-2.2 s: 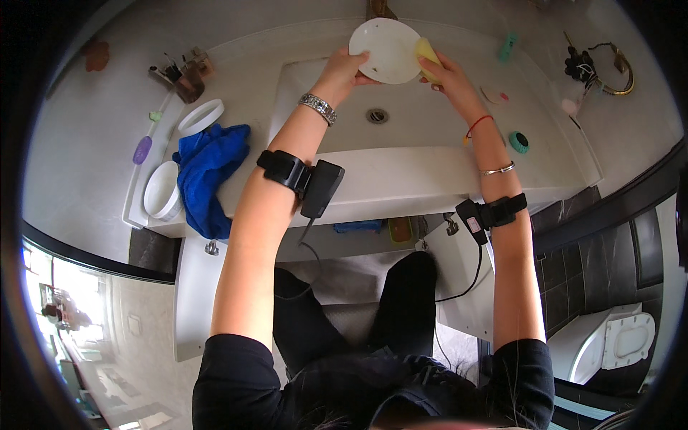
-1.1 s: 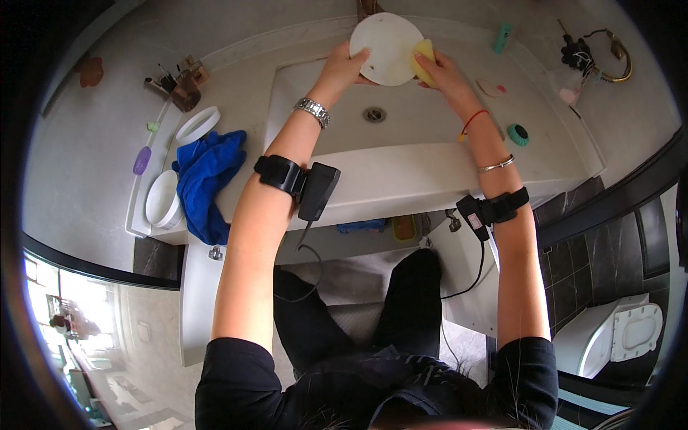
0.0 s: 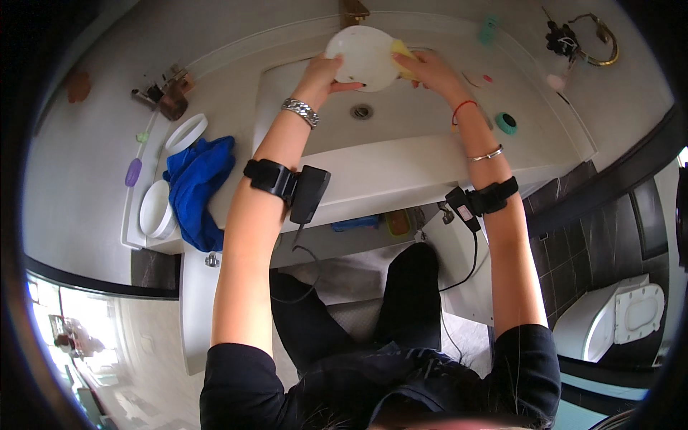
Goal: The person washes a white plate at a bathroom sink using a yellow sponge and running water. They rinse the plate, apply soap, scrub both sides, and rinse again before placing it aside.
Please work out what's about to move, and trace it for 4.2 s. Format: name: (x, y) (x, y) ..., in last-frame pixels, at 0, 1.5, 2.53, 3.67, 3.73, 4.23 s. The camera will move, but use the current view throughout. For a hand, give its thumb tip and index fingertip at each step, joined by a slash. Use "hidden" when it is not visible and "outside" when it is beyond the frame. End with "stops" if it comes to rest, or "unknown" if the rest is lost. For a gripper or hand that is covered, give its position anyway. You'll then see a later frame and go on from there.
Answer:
yellow sponge: (402, 57) (501, 97) stops
left hand: (342, 53)/(342, 53) (348, 66)/(350, 67) (347, 65)/(353, 72) (345, 71)/(348, 76) (345, 71)/(348, 75) (352, 76)/(358, 75)
right hand: (392, 60)/(399, 69) outside (399, 31)/(400, 37) outside outside (386, 62)/(388, 69)

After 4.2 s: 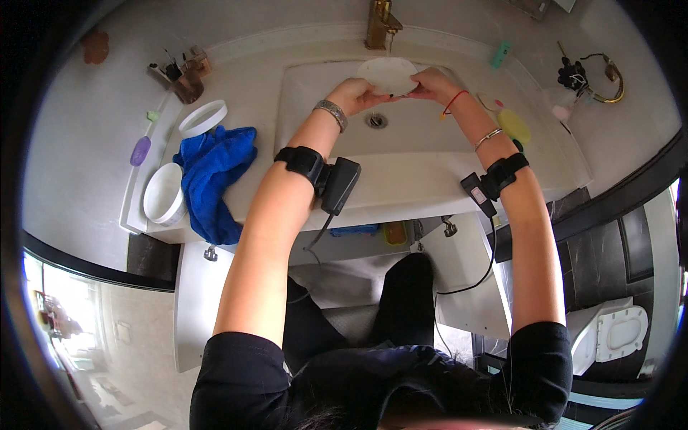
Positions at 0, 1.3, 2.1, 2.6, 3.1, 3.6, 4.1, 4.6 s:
white plate: (388, 76) (382, 80) (380, 83) (380, 71) (386, 75) (382, 76) (373, 74) (375, 77)
left hand: (375, 85)/(379, 85) (364, 86)/(369, 86) (361, 84)/(359, 85) (363, 83)/(354, 80) (365, 78)/(364, 81) (363, 81)/(364, 85) (356, 75)/(355, 80) (364, 80)/(355, 81)
right hand: (408, 76)/(408, 83) (405, 78)/(403, 85) (396, 92)/(395, 94) (400, 68)/(399, 68) (403, 82)/(402, 87) (399, 77)/(399, 81) stops

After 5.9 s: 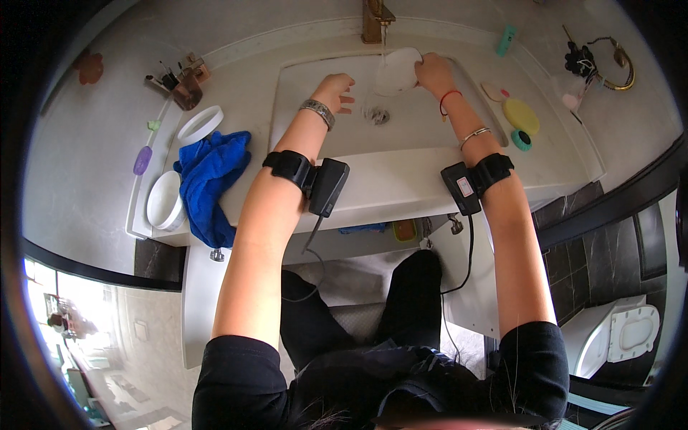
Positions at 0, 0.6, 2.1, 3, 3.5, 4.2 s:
white plate: (399, 71) (380, 69) (369, 70) (378, 67) (380, 79) (377, 76)
left hand: (356, 80)/(349, 81) (354, 65)/(362, 75) (355, 75)/(352, 79) (361, 73)/(367, 77) (366, 84)/(368, 88) (358, 82)/(359, 84)
right hand: (417, 63)/(422, 69) (390, 77)/(390, 82) (393, 80)/(398, 82) (411, 47)/(414, 31) outside (493, 63)/(500, 42)

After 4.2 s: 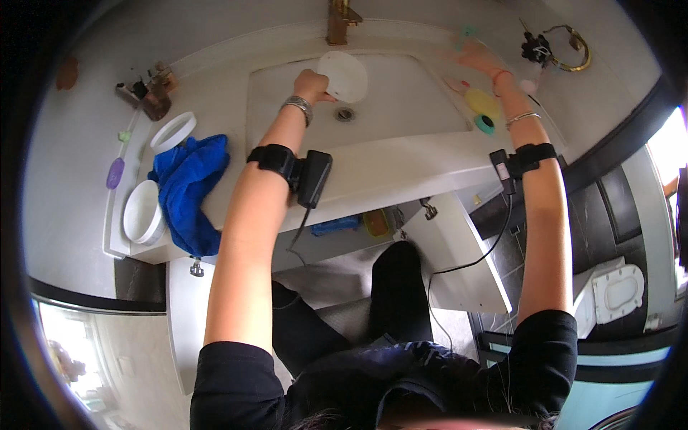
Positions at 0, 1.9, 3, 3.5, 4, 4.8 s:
white plate: (343, 76) (353, 52) (336, 55) (358, 74) (353, 66) (348, 64)
yellow sponge: (482, 103) (368, 63) (365, 67) (374, 51) stops
left hand: (325, 83)/(326, 85) (335, 55)/(340, 63) (333, 58)/(326, 60) (348, 71)/(341, 70) (344, 65)/(340, 69) (339, 54)/(330, 64)
right hand: (452, 57)/(458, 37) (379, 69)/(368, 62) (375, 74)/(365, 64) (389, 63)/(371, 55) stops

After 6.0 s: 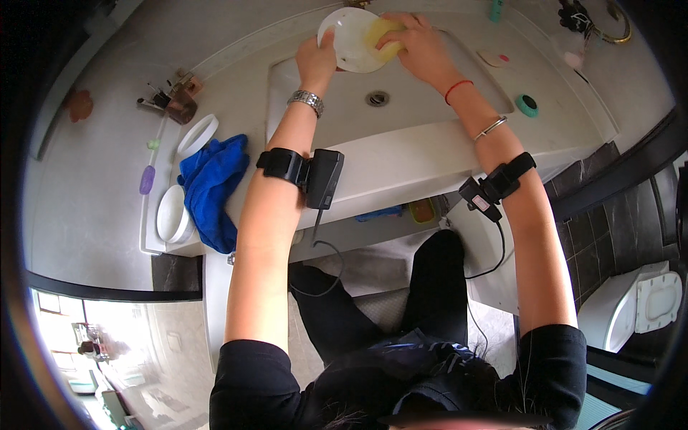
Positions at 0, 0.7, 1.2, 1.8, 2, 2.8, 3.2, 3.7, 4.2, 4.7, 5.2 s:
white plate: (354, 40) (372, 53) (362, 49) (349, 44) (354, 41) (361, 39) (384, 52) (358, 37) (350, 40) (384, 44) (367, 48)
yellow sponge: (384, 38) (397, 32) (380, 53) (374, 60) (390, 36) (407, 27) (417, 27) (408, 29) (396, 40) (426, 27) (409, 33)
left hand: (335, 29)/(332, 43) (349, 37)/(351, 52) (337, 34)/(339, 51) (322, 37)/(330, 51) (332, 36)/(334, 46) (349, 41)/(349, 45) (372, 52)/(370, 53) (351, 41)/(349, 44) (342, 42)/(340, 42) (381, 54)/(372, 55) (338, 35)/(336, 54)
right hand: (402, 48)/(383, 47) (412, 42)/(397, 39) (405, 57)/(386, 60) (387, 62)/(374, 55) (396, 47)/(388, 32) (406, 19)/(399, 23) (421, 18)/(408, 19) (412, 18)/(400, 21) (395, 30)/(384, 36) (405, 33)/(410, 32) (393, 30)/(397, 36)

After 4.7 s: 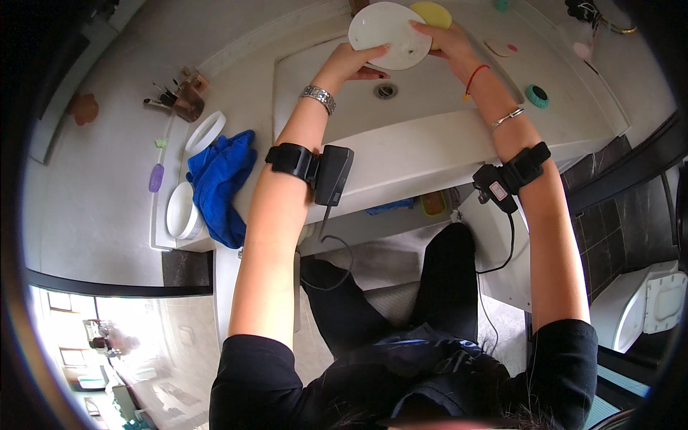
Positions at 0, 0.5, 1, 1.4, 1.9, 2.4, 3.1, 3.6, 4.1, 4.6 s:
white plate: (390, 35) (374, 39) (388, 43) (377, 41) (390, 40) (384, 39) (401, 46) (382, 39) (373, 34) (355, 31)
yellow sponge: (432, 17) (415, 24) (426, 16) (419, 25) (423, 15) (421, 12) (427, 11) (402, 27) (405, 30) (397, 42)
left hand: (388, 45)/(379, 46) (344, 27)/(343, 47) (374, 43)/(366, 54) (362, 37)/(358, 44) (385, 44)/(374, 45) (383, 41)/(371, 38) (400, 50)/(389, 45) (372, 38)/(372, 40) (362, 32)/(361, 35) (342, 29)/(340, 34)
right hand: (411, 24)/(416, 23) (399, 21)/(403, 26) (405, 24)/(411, 26) (401, 25)/(405, 28) (404, 20)/(408, 24) (402, 19)/(406, 24) (411, 18)/(412, 17) (402, 33)/(392, 17) (400, 35)/(400, 24) (393, 51)/(393, 41)

